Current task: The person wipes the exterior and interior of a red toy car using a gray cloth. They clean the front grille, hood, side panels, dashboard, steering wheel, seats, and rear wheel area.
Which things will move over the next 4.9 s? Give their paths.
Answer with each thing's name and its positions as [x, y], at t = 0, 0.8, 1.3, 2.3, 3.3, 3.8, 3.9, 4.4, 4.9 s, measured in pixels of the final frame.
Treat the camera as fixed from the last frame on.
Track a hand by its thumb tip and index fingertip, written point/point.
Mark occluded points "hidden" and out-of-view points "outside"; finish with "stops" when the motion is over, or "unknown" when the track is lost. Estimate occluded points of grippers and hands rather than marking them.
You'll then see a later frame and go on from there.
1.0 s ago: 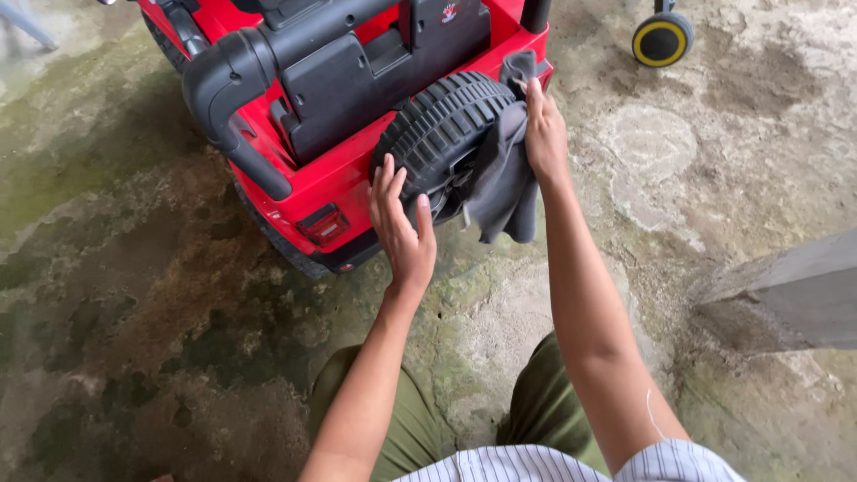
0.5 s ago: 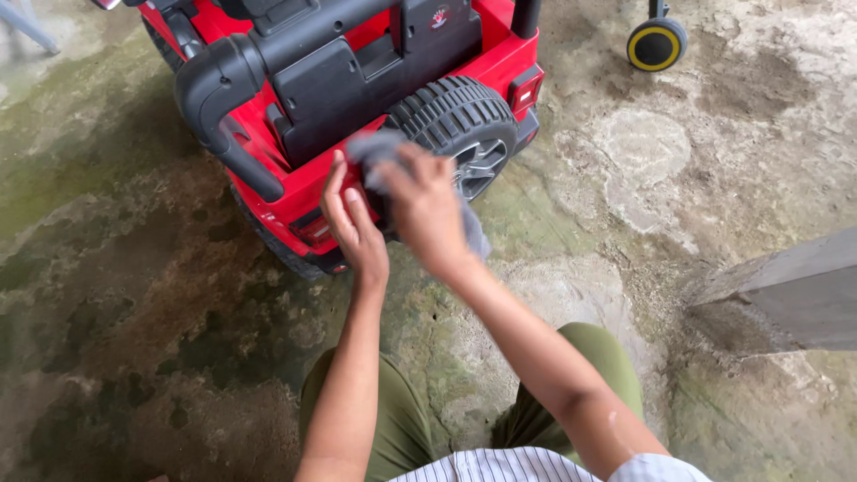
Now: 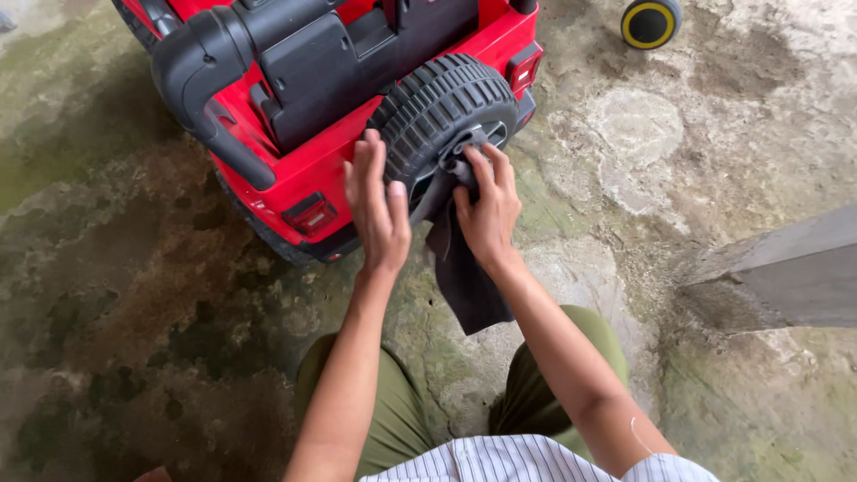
gray cloth: [463, 254] [445, 215] [460, 193] [492, 175] [454, 250] [457, 242] [489, 224] [424, 249] [418, 206]
left hand: [393, 182]/[374, 142] [396, 176]/[384, 137] [398, 177]/[388, 138] [443, 212]/[456, 205] [405, 227]/[400, 229] [426, 232]/[415, 233] [441, 234]/[425, 228] [426, 267]/[401, 242] [343, 210]/[340, 213]
right hand: [459, 196]/[462, 159] [448, 221]/[440, 174] [475, 192]/[479, 147] [489, 151]/[518, 122] [451, 230]/[442, 204] [479, 212]/[472, 195] [518, 166]/[522, 144] [442, 215]/[433, 207] [426, 204]/[462, 172]

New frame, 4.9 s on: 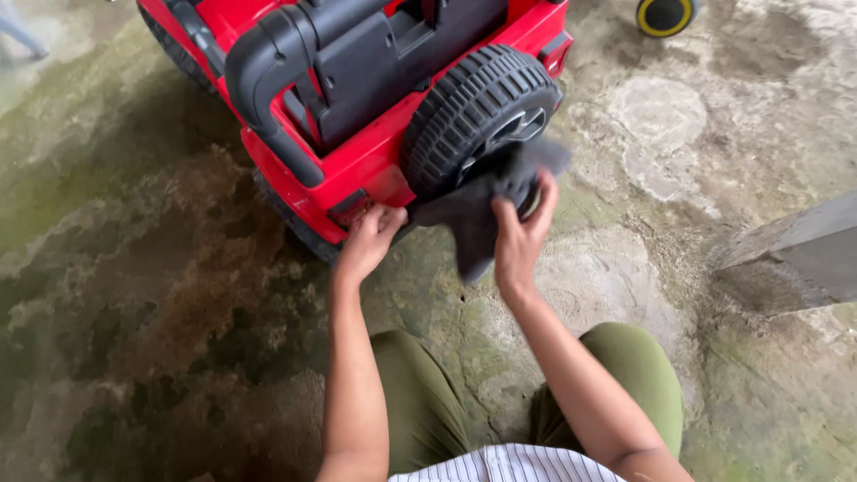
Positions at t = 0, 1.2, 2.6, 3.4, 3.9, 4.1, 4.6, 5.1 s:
gray cloth: [482, 204] [598, 137] [636, 184] [608, 160] [596, 204] [599, 185] [605, 196] [603, 181]
left hand: [402, 211]/[395, 214] [614, 111]/[574, 77] [626, 182]/[624, 167] [595, 197]/[588, 183] [575, 222]/[570, 221] [572, 233]/[565, 230] [606, 217]/[562, 188] [592, 197]/[581, 185]
right hand: [497, 202]/[533, 168] [564, 73]/[558, 49] [623, 135]/[600, 119] [610, 118]/[612, 72] [601, 151]/[584, 139] [593, 142]/[586, 105] [604, 147]/[599, 130] [600, 182]/[608, 157]

